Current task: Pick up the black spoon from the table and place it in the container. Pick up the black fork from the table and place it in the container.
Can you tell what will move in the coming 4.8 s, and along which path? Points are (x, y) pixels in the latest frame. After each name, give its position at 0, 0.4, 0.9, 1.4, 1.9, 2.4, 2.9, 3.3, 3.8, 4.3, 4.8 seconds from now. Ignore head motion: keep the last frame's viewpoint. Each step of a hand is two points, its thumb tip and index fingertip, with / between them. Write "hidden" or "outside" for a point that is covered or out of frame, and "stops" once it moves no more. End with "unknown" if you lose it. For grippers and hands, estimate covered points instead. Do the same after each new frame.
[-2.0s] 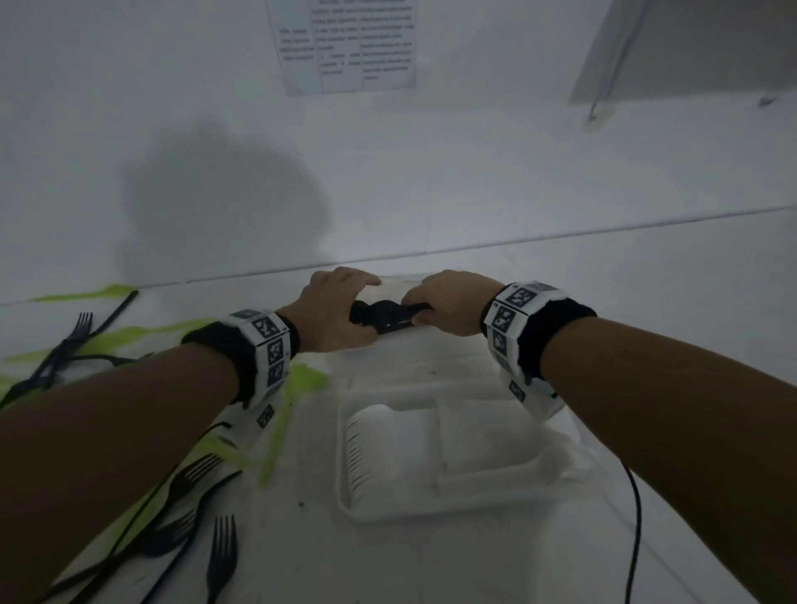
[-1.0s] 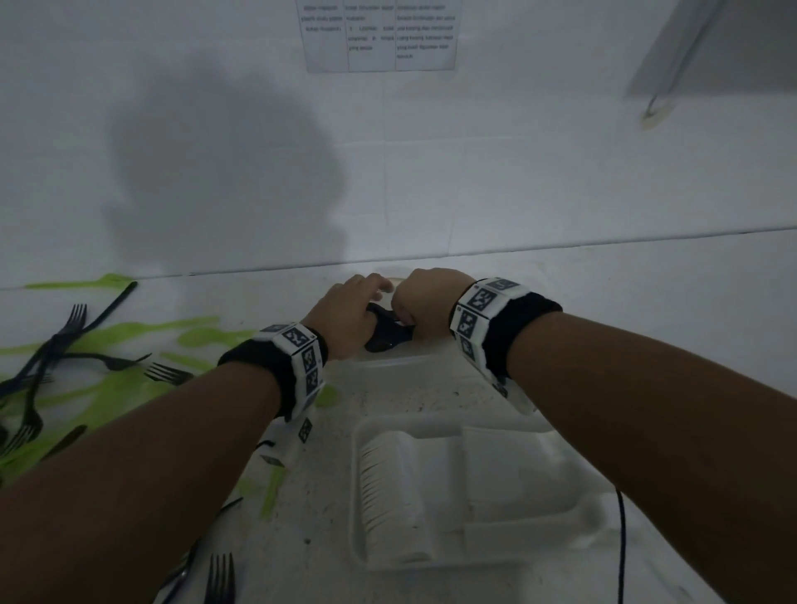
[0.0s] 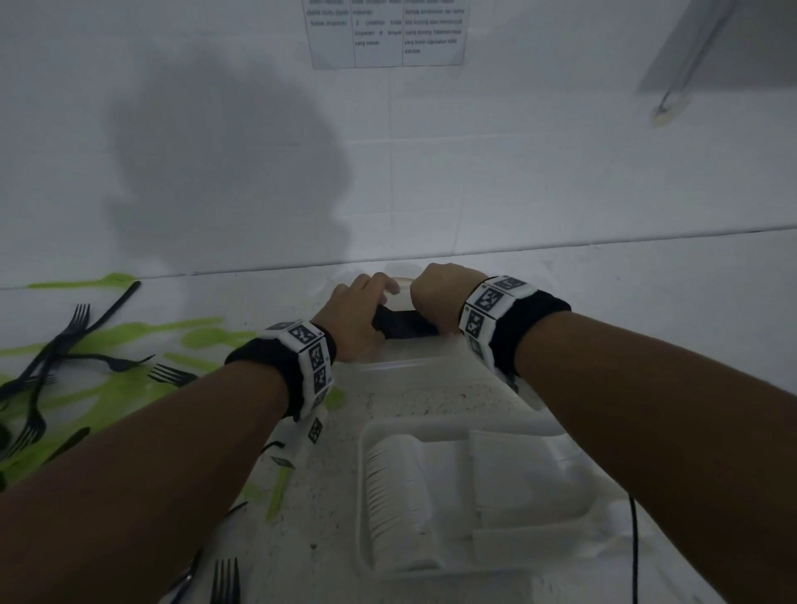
bunch of black plastic forks: hidden hidden hidden hidden hidden outside outside (55, 550) (131, 541) outside outside
bunch of black plastic forks: (225, 587) (225, 587) (225, 587) (225, 587) (225, 587) (252, 597) (148, 561) (157, 549) (254, 519) (247, 369) (237, 359)
left hand: (383, 334)/(392, 292) (359, 304)/(349, 254) (198, 361)/(175, 308) (80, 477)/(103, 402) outside outside outside (49, 583)/(26, 600) (118, 554)/(99, 572) outside outside/(36, 592)
right hand: (439, 309)/(445, 310) (396, 303)/(414, 289) (203, 333)/(271, 280) (123, 468)/(213, 402) outside outside (117, 583)/outside (96, 596)/outside (207, 530)/(235, 558) (223, 413)/(250, 394) (213, 403)/(241, 403)

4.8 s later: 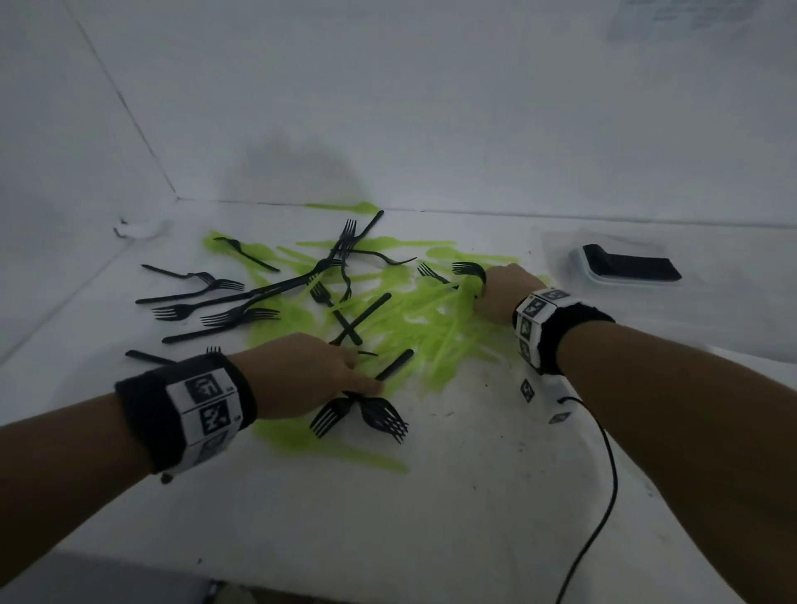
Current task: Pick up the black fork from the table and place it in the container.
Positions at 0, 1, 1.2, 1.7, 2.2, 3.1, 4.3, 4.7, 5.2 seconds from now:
bunch of black plastic forks: (370, 406) (362, 422) (353, 429) (380, 399) (253, 246) (177, 379) (199, 377) (228, 369) (254, 281)
bunch of black plastic forks: (473, 273) (485, 232) (455, 267) (437, 297) (386, 296) (255, 301) (314, 316) (301, 274) (369, 273)
left hand: (344, 375)/(391, 377) (336, 386)/(356, 401) (334, 384)/(365, 399) (366, 379)/(385, 382) (271, 256)/(270, 267) (194, 403)/(170, 408) (174, 391)/(186, 374) (204, 367)/(210, 367) (270, 296)/(252, 313)
right hand: (466, 297)/(484, 302) (501, 254)/(505, 256) (461, 285)/(467, 288) (444, 314)/(447, 320) (386, 313)/(389, 314) (254, 312)/(261, 313) (322, 325)/(332, 317) (301, 296)/(296, 274) (353, 287)/(346, 297)

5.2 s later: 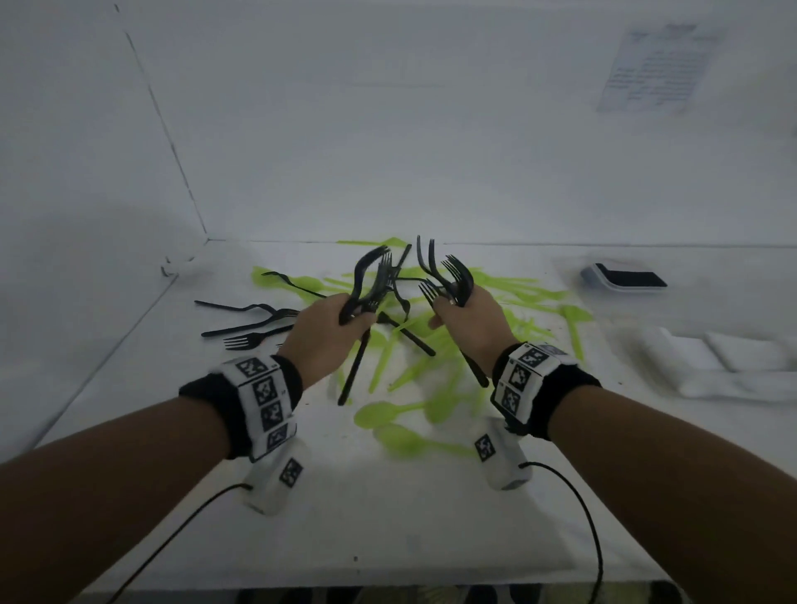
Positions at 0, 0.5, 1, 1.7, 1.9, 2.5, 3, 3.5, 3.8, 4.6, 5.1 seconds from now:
bunch of black plastic forks: (361, 299) (498, 290) (552, 288) (552, 293) (552, 302) (538, 303) (540, 306) (550, 310) (541, 312) (496, 297) (500, 303)
bunch of black plastic forks: (451, 289) (577, 301) (614, 301) (603, 287) (600, 287) (584, 286) (572, 289) (583, 283) (564, 284) (538, 286) (530, 294)
left hand: (374, 312)/(360, 327) (521, 308)/(522, 318) (574, 309)/(578, 315) (553, 312)/(553, 320) (554, 310)/(563, 316) (543, 305)/(546, 311) (543, 313)/(550, 326) (514, 301)/(526, 306) (534, 316)/(550, 329) (498, 285)/(503, 291) (506, 295)/(514, 295)
right hand: (442, 301)/(435, 310) (547, 306)/(542, 306) (584, 304)/(574, 306) (578, 291)/(566, 295) (573, 288)/(557, 296) (561, 289)/(547, 292) (546, 292)/(530, 305) (553, 286)/(550, 292) (538, 286)/(526, 291) (530, 304)/(521, 276) (518, 306)/(506, 301)

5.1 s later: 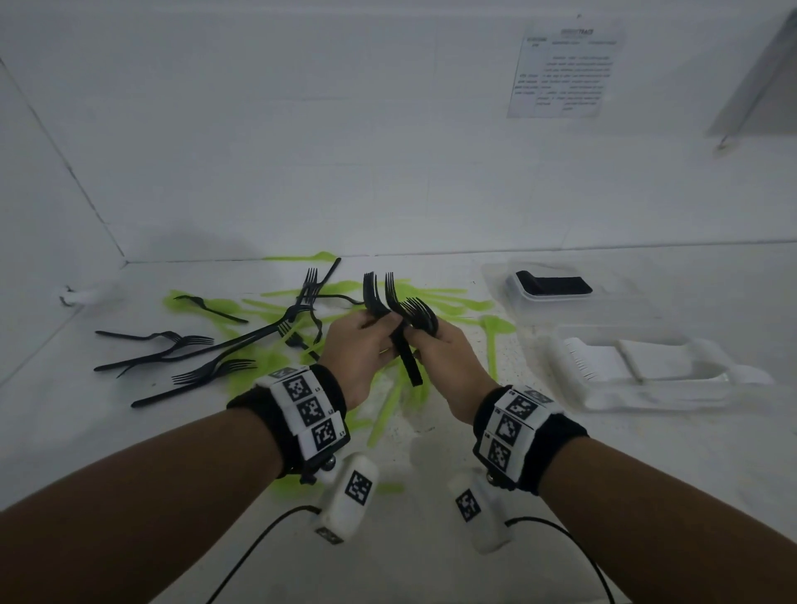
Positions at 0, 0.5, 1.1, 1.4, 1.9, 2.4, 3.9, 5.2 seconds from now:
bunch of black plastic forks: (392, 324) (394, 326) (389, 324) (400, 327) (386, 325) (369, 334) (605, 271) (550, 283)
bunch of black plastic forks: (418, 315) (415, 319) (465, 320) (417, 316) hidden hidden hidden hidden
left hand: (398, 316)/(408, 315) (402, 315)/(410, 317) (393, 312)/(405, 318) (406, 316)/(419, 316) (391, 317)/(405, 319) (377, 322)/(394, 324) (574, 279)/(578, 271) (537, 292)/(535, 271)
right hand: (408, 327)/(391, 324) (411, 332)/(383, 303) (458, 303)/(465, 304) (419, 302)/(398, 298) (397, 292)/(368, 321) (371, 296)/(353, 299) (613, 281)/(603, 272) (569, 294)/(567, 291)

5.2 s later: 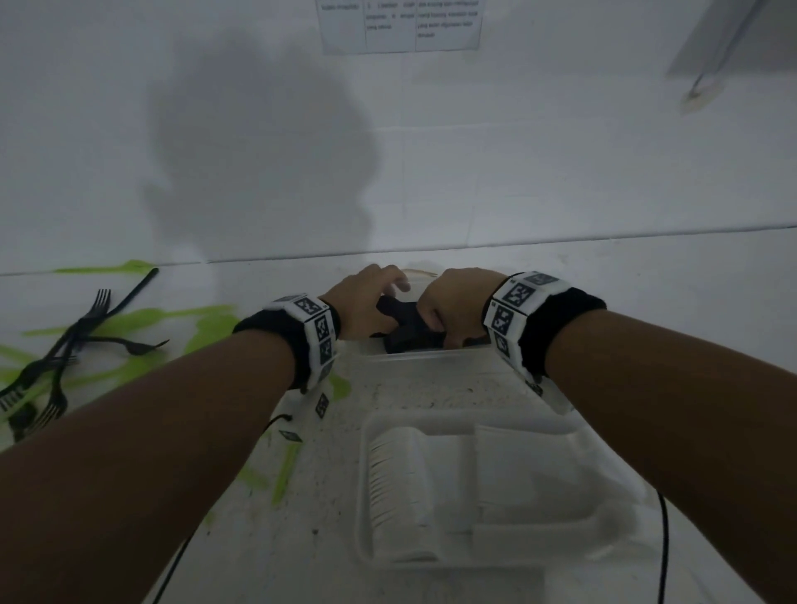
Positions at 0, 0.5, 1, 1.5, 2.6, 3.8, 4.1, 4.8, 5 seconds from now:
left hand: (397, 328)/(403, 293) (398, 350)/(406, 287) (394, 350)/(404, 291) (314, 276)/(306, 270) outside outside outside outside outside
right hand: (443, 329)/(444, 323) (417, 339)/(418, 320) (440, 332)/(444, 321) (360, 271)/(377, 268) outside outside outside outside outside

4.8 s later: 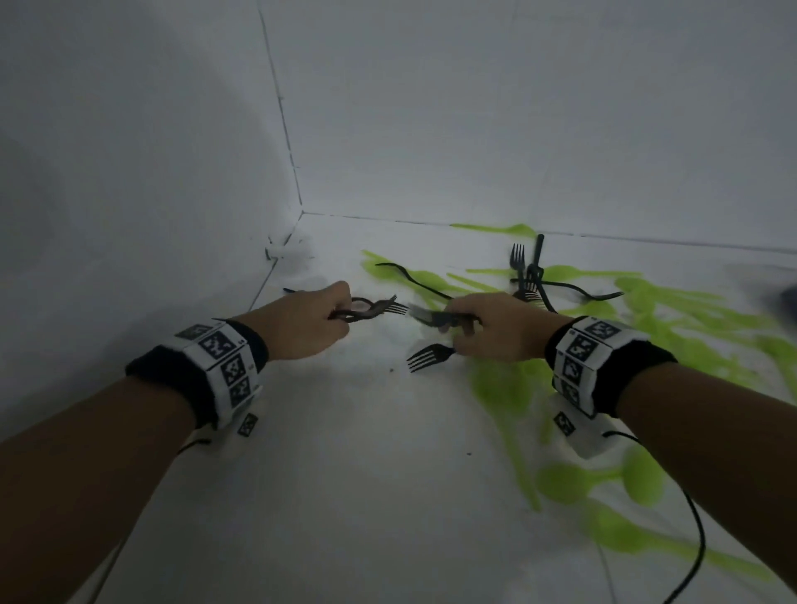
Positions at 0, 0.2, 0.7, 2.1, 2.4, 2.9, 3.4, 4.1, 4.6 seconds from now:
bunch of black plastic forks: (361, 313) (354, 281) (370, 304) (448, 273) (436, 266) (453, 250) (492, 280) (535, 268) (544, 247)
bunch of black plastic forks: (442, 326) (433, 344) (466, 305) (558, 297) (569, 252) (542, 328) (561, 341) (601, 302) (574, 279)
left hand: (343, 325)/(337, 321) (353, 289)/(340, 292) (340, 313)/(343, 306) (444, 297)/(430, 278) (434, 298)/(410, 273) (449, 278)/(445, 277) (488, 304)/(490, 312) (542, 288)/(521, 292) (542, 269)/(530, 278)
right hand: (452, 341)/(446, 333) (440, 360)/(446, 351) (480, 323)/(477, 320) (570, 304)/(573, 306) (569, 264)/(600, 280) (552, 346)/(563, 349) (568, 372)/(583, 370) (606, 323)/(604, 326) (583, 295)/(572, 285)

